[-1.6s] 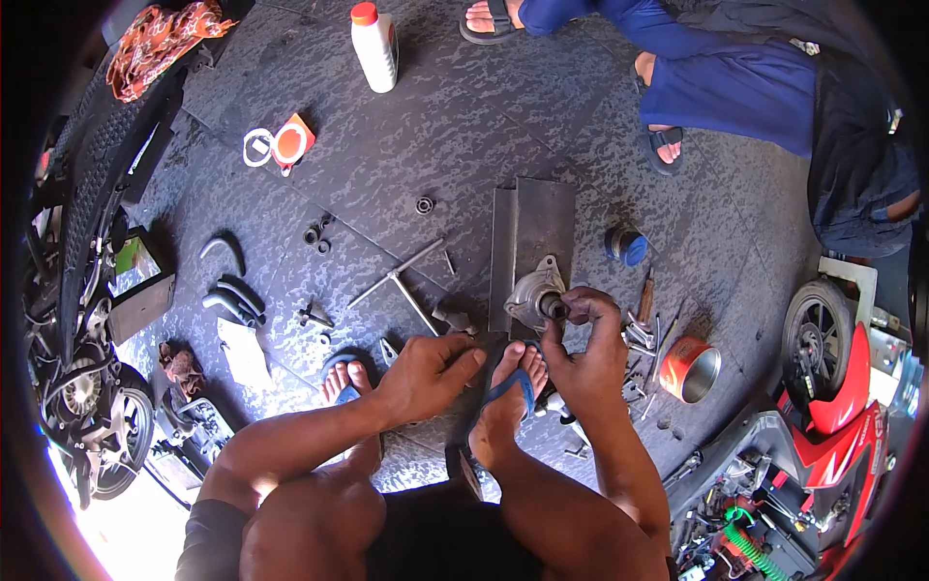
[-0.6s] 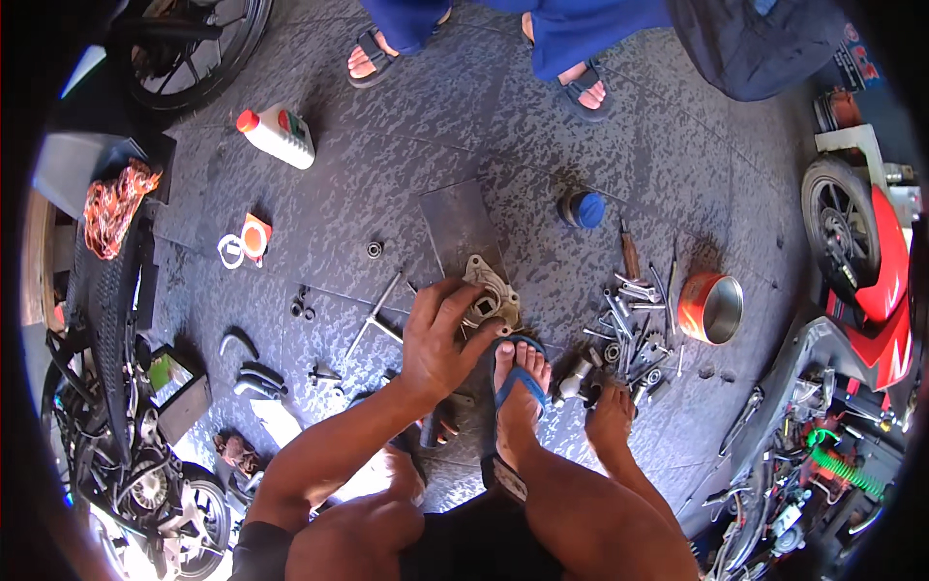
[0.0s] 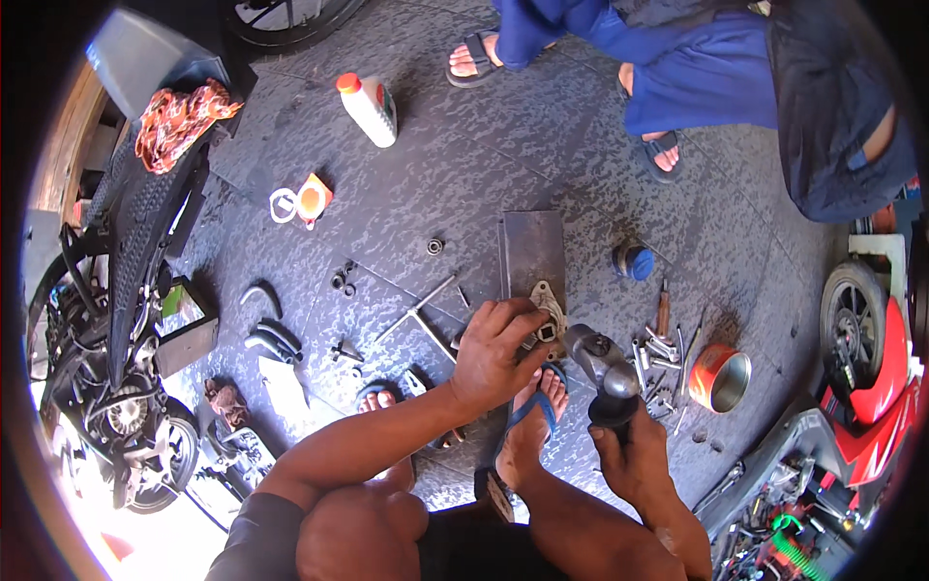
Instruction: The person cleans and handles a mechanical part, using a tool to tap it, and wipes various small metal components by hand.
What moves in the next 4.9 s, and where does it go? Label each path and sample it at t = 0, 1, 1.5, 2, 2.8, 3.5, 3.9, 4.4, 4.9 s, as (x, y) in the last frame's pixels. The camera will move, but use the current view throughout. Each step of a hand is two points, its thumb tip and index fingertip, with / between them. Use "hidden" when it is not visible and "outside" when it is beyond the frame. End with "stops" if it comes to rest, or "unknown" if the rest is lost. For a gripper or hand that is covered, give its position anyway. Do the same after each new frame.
short steel socket: (546, 333) (541, 335) (540, 331) (538, 327) (470, 325) (534, 332) (533, 331) (540, 333) (526, 336)
ball-peen hammer with black grip: (608, 381) (585, 356) (593, 348) (588, 348) (657, 357) (645, 360) (636, 360) (588, 368) (572, 360)
left hand: (541, 349)/(543, 316) (544, 346)/(546, 312) (549, 343)/(547, 312) (547, 341)/(544, 309) (476, 342)/(475, 308) (527, 344)/(537, 313) (526, 345)/(537, 314) (534, 348)/(542, 316) (539, 346)/(544, 313)
right hand: (588, 433)/(613, 392) (579, 406)/(594, 388) (579, 398)/(595, 385) (576, 401)/(594, 387) (639, 393)/(633, 387) (623, 401)/(623, 402) (614, 406)/(619, 398) (583, 419)/(597, 397) (569, 414)/(593, 383)

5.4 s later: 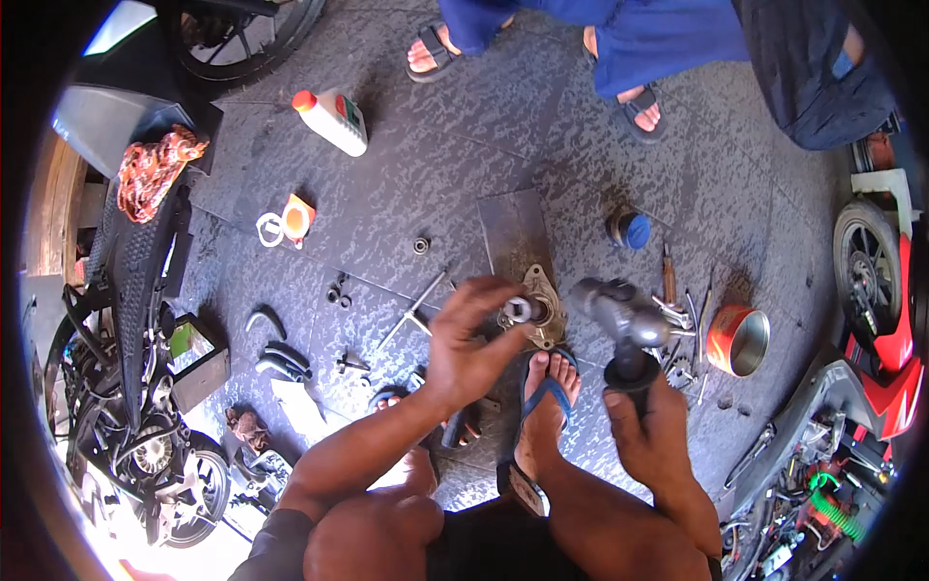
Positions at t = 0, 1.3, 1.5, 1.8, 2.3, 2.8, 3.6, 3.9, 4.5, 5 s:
silver metal pump housing: (539, 308) (539, 308) (539, 308) (539, 308) (539, 308) (539, 308) (533, 307) (524, 309) (434, 409) (481, 373)
short steel socket: (518, 309) (531, 326) (531, 321) (526, 318) (524, 319) (540, 316) (428, 389) (439, 357) (432, 353) (432, 353)
ball-peen hammer with black grip: (627, 334) (648, 335) (647, 335) (647, 335) (592, 352) (601, 337) (566, 268) stops
left hand: (512, 326)/(513, 291) (524, 341)/(530, 304) (523, 338)/(532, 300) (522, 335)/(530, 298) (529, 335)/(536, 300) (531, 330)/(538, 301) (444, 390)/(425, 384) (449, 366)/(440, 351) (437, 371)/(492, 348) (477, 390)/(501, 401)
right hand: (610, 393)/(622, 372) (631, 387)/(634, 384) (625, 392)/(633, 384) (621, 395)/(632, 377) (581, 412)/(603, 366) (588, 386)/(603, 357) (532, 335)/(569, 277) (532, 330)/(564, 264) (484, 411)/(454, 373) (515, 381)/(522, 310)

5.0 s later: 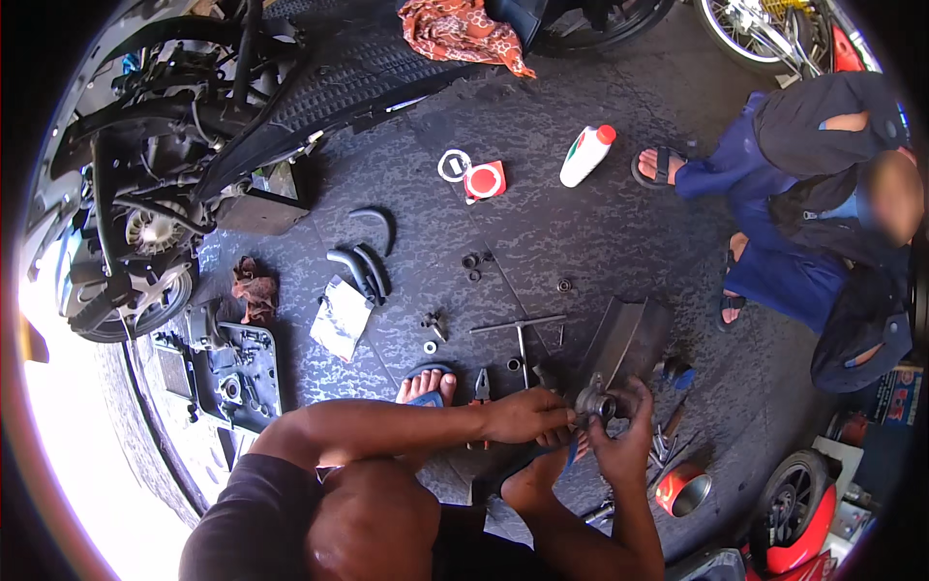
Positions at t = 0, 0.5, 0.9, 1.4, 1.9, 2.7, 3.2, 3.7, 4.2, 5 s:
silver metal pump housing: (601, 404) (637, 381) stops
small round bearing: (565, 285) (565, 285) (565, 285) (569, 302) (612, 422) (592, 390) hidden hidden hidden hidden
blue jar lid: (684, 378) (684, 378) (684, 378) (684, 378) (684, 378) (684, 378) (684, 378) (699, 384) (706, 385) (706, 385)
left hand: (577, 414)/(571, 431) (493, 333)/(486, 338) (507, 305)/(506, 290) (568, 324)/(562, 312) (608, 419)/(593, 432) (591, 397)/(597, 384) (591, 380)/(596, 366) (582, 376)/(584, 364) (583, 374)/(584, 364) (612, 406)/(638, 374)
right hand: (596, 422)/(636, 380) (626, 394)/(668, 372) (662, 412)/(688, 397) (651, 427)/(674, 411) (592, 439)/(612, 415) (640, 419)/(654, 402) (693, 390)/(687, 394) (676, 386)/(698, 379) (660, 377)/(664, 376) (633, 418)/(639, 392)

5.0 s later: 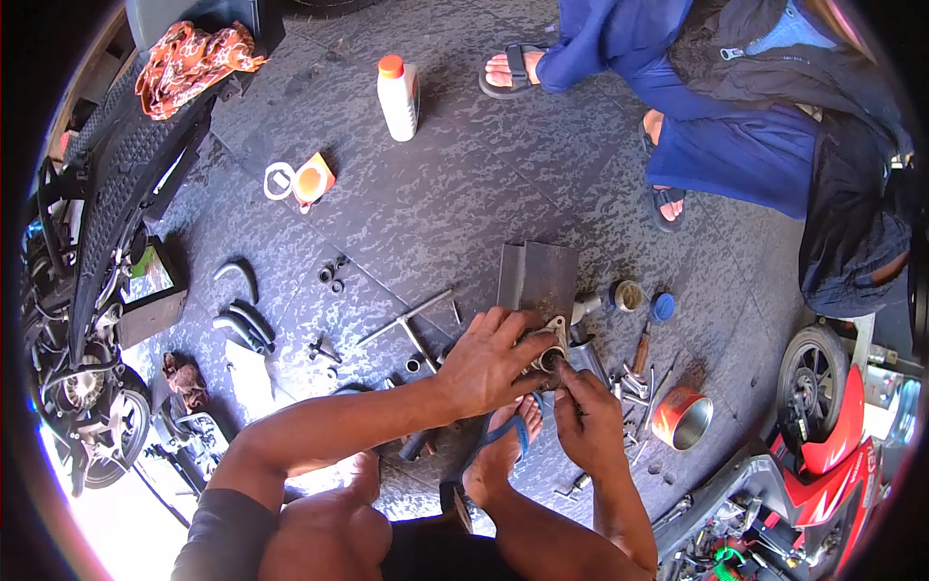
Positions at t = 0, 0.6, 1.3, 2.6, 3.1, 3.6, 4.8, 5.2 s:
small dark hammer: (420, 437) (420, 437) (420, 437) (420, 437) (423, 433) (483, 428) (582, 403) (594, 403)
small round bearing: hidden hidden (545, 399) (554, 356) (550, 362) stops
left hand: (533, 383)/(551, 337) (532, 380)/(550, 337) (544, 401)/(541, 407) (540, 381)/(559, 347) (538, 378)/(553, 343) (537, 381)/(555, 344) (543, 379)/(561, 341) (544, 379)/(559, 342)
right hand: (563, 392)/(559, 359) (556, 397)/(550, 363) (545, 420)/(560, 378) (589, 370)/(597, 356) (434, 417)/(446, 408) (484, 448)/(494, 430) (583, 431)/(590, 411) (584, 432)/(594, 410)

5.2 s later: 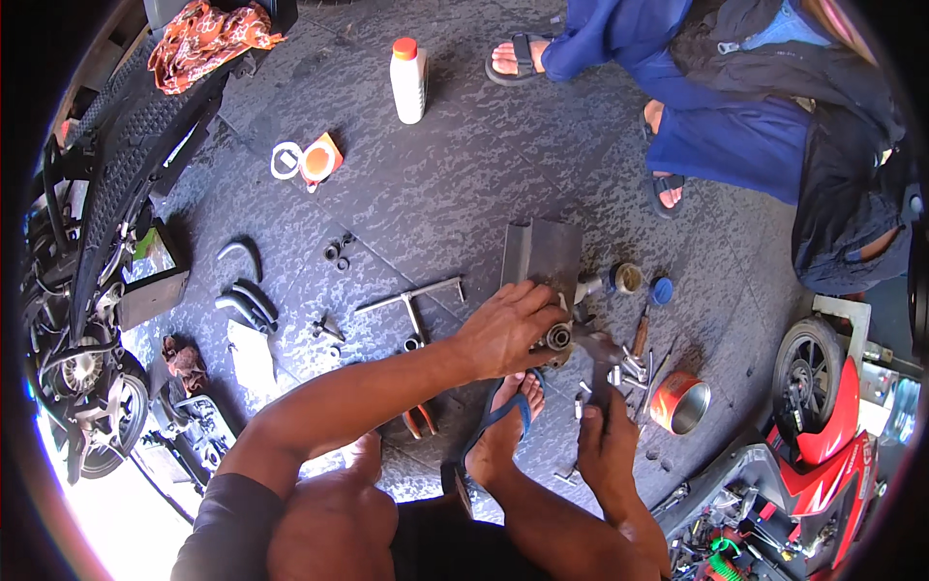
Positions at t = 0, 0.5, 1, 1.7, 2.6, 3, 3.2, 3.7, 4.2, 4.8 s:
small dark hammer: (601, 372) (589, 378) (621, 395) (641, 394) (604, 390) (594, 374) (602, 376) (655, 396) (596, 375) (606, 371)

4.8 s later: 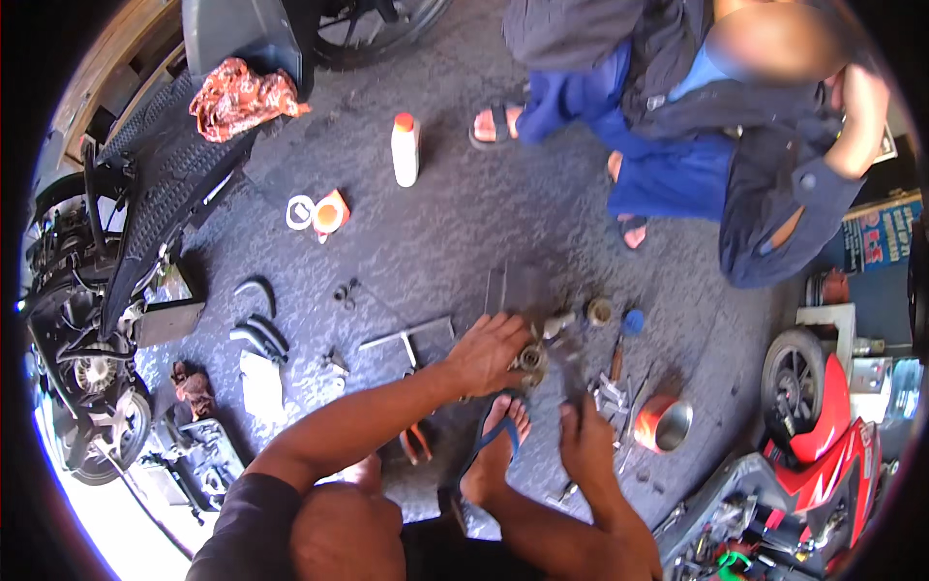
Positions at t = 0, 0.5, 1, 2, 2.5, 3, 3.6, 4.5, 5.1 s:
silver metal pump housing: (528, 360) (541, 357) (491, 356) (504, 389) (522, 407) (519, 419) (510, 426) (510, 417) (520, 433)
small dark hammer: (573, 378) (591, 403) (547, 399) hidden hidden hidden hidden hidden hidden
left hand: (522, 371)/(529, 339) (531, 366)/(534, 334) (460, 332)/(507, 342) (488, 404)/(516, 376) (497, 420)/(511, 378) (480, 407)/(536, 398) (484, 412)/(528, 397) (471, 402)/(529, 386) (504, 429)/(525, 373)
right hand: (564, 410)/(578, 394) (573, 425)/(577, 417) (551, 408)/(566, 390) (494, 443)/(501, 394) (510, 449)/(503, 444) (512, 471)/(509, 463) (491, 488)/(520, 433) (495, 485)/(537, 440) (495, 488)/(573, 405)

